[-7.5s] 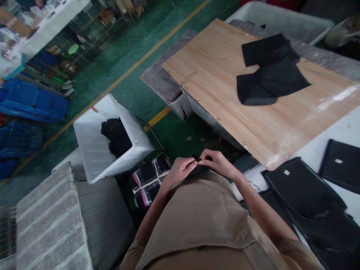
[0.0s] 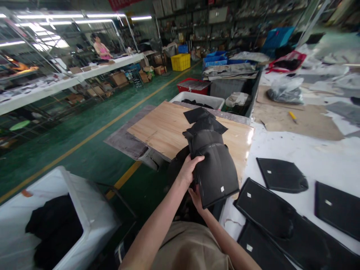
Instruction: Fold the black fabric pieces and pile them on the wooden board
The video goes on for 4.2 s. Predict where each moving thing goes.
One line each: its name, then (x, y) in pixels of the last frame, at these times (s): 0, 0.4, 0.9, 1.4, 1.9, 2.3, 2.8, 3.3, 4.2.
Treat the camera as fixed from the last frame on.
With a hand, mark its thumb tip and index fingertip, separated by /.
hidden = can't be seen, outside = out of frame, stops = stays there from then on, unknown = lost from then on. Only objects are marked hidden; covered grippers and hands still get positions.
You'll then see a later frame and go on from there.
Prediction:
black fabric piece with white sticker: (180, 167) (180, 177) (179, 181) (177, 181) (178, 186) (178, 204) (163, 199) (165, 204) (169, 203)
left hand: (204, 157)/(202, 152) (202, 180)/(199, 175) (174, 189)/(179, 191) (180, 194)/(178, 189) (178, 195)/(180, 194) (171, 199)/(173, 199) (155, 208)/(154, 204) (154, 222)/(155, 216) (152, 231)/(152, 212)
right hand: (188, 183)/(187, 181) (191, 193)/(191, 191) (189, 191)/(191, 191) (197, 174)/(194, 174) (196, 163)/(196, 163) (189, 163)/(192, 162) (187, 184)/(181, 187) (183, 185)/(177, 187) (182, 187)/(177, 186)

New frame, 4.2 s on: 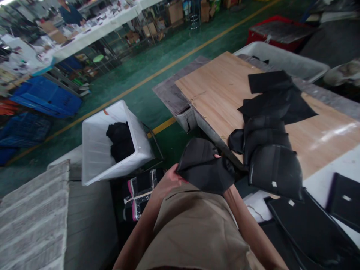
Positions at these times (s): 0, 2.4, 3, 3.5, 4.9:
black fabric piece with white sticker: (204, 167) (203, 169) (195, 167) (192, 172) (192, 169)
left hand: (187, 180)/(186, 165) (183, 167)/(183, 173) (174, 161)/(179, 160) (173, 162)/(176, 161) (171, 163)/(175, 163)
right hand: (221, 160)/(214, 156) (219, 169)/(222, 157) (218, 153)/(219, 154) (214, 154)/(214, 155) (220, 155)/(221, 158)

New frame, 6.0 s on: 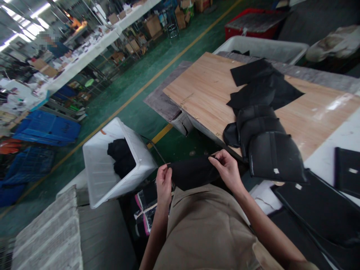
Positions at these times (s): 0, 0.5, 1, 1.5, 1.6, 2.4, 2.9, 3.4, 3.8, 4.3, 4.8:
black fabric piece with white sticker: (192, 172) (198, 185) (195, 178) (195, 189) (194, 190) (194, 185) (198, 185) stops
left hand: (170, 169)/(171, 168) (192, 169)/(195, 173) (183, 173)/(182, 180) (191, 174)/(189, 182) (190, 174)/(189, 183) (196, 176)/(196, 180) stops
right hand: (210, 157)/(218, 162) (199, 169)/(204, 173) (204, 163)/(210, 168) (193, 178)/(196, 180) (193, 184)/(197, 182) (197, 182)/(198, 182) (200, 176)/(202, 174) (201, 177)/(201, 174) (202, 178)/(201, 174) (203, 178)/(203, 177) (203, 188)/(202, 180)

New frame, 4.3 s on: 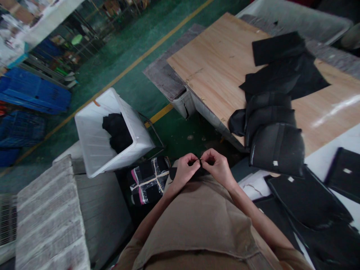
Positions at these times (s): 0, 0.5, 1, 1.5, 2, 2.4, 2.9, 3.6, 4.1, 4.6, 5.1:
black fabric piece with white sticker: (199, 170) (199, 170) (198, 167) (198, 168) (194, 166) stops
left hand: (198, 162)/(198, 165) (197, 161)/(197, 164) (199, 162)/(198, 162) (199, 161)/(198, 163) (193, 156)/(190, 163) (189, 155)/(189, 162) (185, 155)/(184, 162) (179, 154)/(173, 163) stops
right hand: (203, 162)/(203, 161) (202, 171)/(202, 164) (202, 161)/(204, 161) (201, 161)/(205, 163) (200, 164)/(205, 165) (202, 159)/(205, 162) (203, 163)/(207, 162) (208, 156)/(211, 161) (207, 163)/(210, 163) (210, 161)/(213, 163) (211, 157)/(214, 160)

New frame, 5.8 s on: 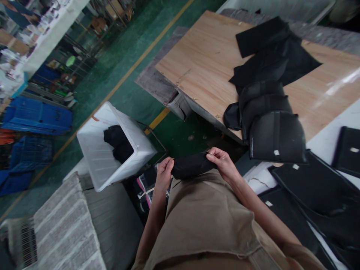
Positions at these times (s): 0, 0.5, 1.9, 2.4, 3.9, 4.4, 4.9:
black fabric piece with white sticker: (192, 166) (191, 167) (200, 170) (199, 171) (204, 172) stops
left hand: (173, 159)/(169, 169) (171, 161)/(172, 169) (198, 160)/(196, 167) (196, 163)/(196, 166) unknown
right hand: (207, 155)/(212, 159) (208, 155)/(212, 158) (199, 167)/(204, 166) (200, 168)/(203, 168) (202, 162)/(205, 160) (213, 159)/(207, 161) (203, 172)/(206, 167)

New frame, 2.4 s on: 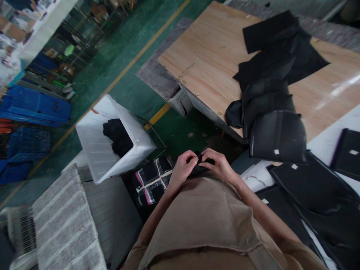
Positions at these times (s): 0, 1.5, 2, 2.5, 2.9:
right hand: (200, 164)/(203, 164) (202, 158)/(206, 156) (214, 155)/(208, 157) (203, 168)/(206, 163) (202, 164)/(208, 163)

